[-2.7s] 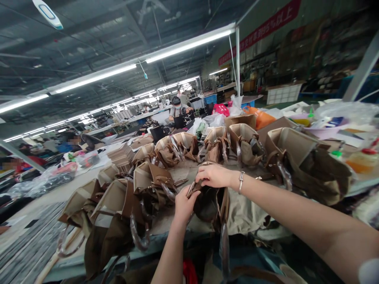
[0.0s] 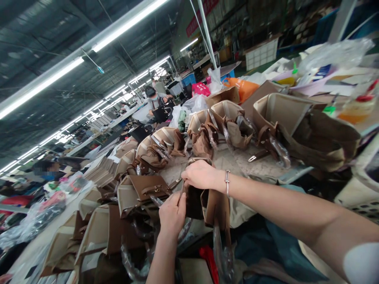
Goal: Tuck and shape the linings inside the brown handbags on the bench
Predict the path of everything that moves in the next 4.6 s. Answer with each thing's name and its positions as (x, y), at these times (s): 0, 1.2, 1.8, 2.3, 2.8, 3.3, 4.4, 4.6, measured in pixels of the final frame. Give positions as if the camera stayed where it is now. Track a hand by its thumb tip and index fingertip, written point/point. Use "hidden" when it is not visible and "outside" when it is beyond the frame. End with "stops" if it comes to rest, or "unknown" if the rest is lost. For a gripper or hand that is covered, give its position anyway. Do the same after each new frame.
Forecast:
brown handbag with olive lining: (204, 202) (203, 195) stops
left hand: (184, 196)/(186, 194) (182, 195)/(184, 200) (186, 181)/(182, 184) (184, 177)/(181, 186) (183, 177)/(181, 185) (189, 178)/(184, 174) unknown
right hand: (186, 182)/(190, 180) (187, 172)/(188, 171) (187, 171)/(187, 171) (192, 164)/(190, 163) (189, 161)/(191, 163) (189, 161)/(191, 162) (203, 169)/(200, 149) (202, 170)/(199, 152)

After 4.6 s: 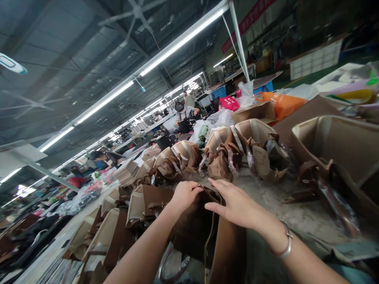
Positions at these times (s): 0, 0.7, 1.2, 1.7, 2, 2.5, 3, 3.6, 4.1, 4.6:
brown handbag with olive lining: (206, 235) (203, 239) (203, 234) (220, 236) (221, 245) (222, 247) (220, 243) (222, 242) (222, 241) (219, 241)
left hand: (203, 189)/(203, 192) (203, 190)/(205, 190) (198, 185)/(196, 188) (178, 194)/(176, 202) (182, 216)/(180, 215) (215, 205)/(215, 196) (218, 201)/(217, 196) (220, 197)/(218, 198) (217, 193)/(214, 197) (209, 195)/(204, 196)
right hand: (208, 205)/(209, 180) (204, 230)/(207, 184) (221, 273)/(207, 212) (243, 195)/(239, 166) (236, 195)/(229, 184) (234, 203)/(229, 198) (235, 198)/(231, 197) (234, 199)/(231, 198) (231, 206)/(228, 195) (230, 195)/(231, 198)

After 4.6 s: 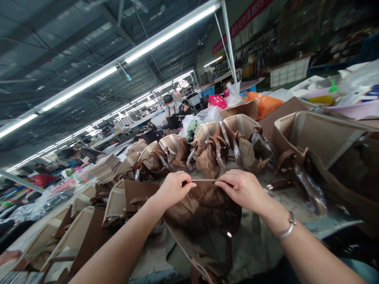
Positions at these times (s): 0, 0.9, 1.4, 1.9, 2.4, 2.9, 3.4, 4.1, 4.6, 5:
brown handbag with olive lining: (205, 230) (203, 230) (205, 233) (220, 234) (229, 232) (228, 231) (226, 230) (226, 234) (232, 238) (234, 238)
left hand: (196, 184)/(191, 186) (193, 182)/(190, 186) (196, 184)/(195, 188) (201, 193)/(197, 185) (202, 181)/(200, 184) (201, 180)/(197, 184) (201, 181)/(197, 184) (197, 207)/(195, 180) (201, 197)/(203, 186) (206, 188)/(203, 190)
right hand: (217, 183)/(218, 186) (207, 186)/(212, 188) (204, 188)/(208, 191) (219, 185)/(223, 191) (223, 185)/(229, 192) (220, 186)/(227, 191) (213, 184)/(218, 190) (209, 185)/(214, 190) (221, 186)/(225, 191) (221, 183)/(225, 188)

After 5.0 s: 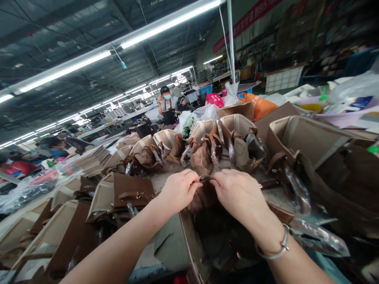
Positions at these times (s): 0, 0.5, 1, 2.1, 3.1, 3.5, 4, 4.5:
left hand: (200, 185)/(197, 186) (198, 181)/(195, 185) (199, 192)/(195, 179) (193, 185)/(193, 187) (192, 184)/(193, 188) (194, 188)/(190, 178) (196, 186)/(195, 179) (196, 182)/(198, 181)
right hand: (215, 181)/(220, 186) (213, 181)/(215, 183) (211, 180)/(213, 184) (210, 180)/(211, 185) (205, 182)/(206, 184) (204, 181)/(207, 185) (207, 179)/(208, 182) (208, 178)/(208, 184)

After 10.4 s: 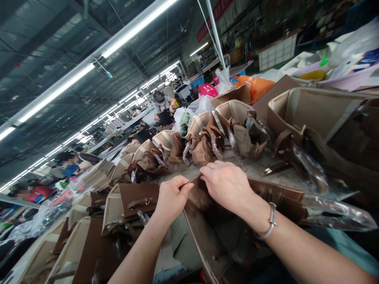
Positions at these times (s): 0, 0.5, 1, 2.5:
brown handbag with olive lining: (236, 228) (236, 227) (234, 227) (244, 233)
left hand: (191, 184)/(192, 187) (190, 186)/(183, 196) (190, 185)/(183, 196) (195, 219)/(197, 195)
right hand: (205, 176)/(208, 180) (205, 177)/(207, 181) (203, 177)/(205, 182) (240, 183)/(231, 167)

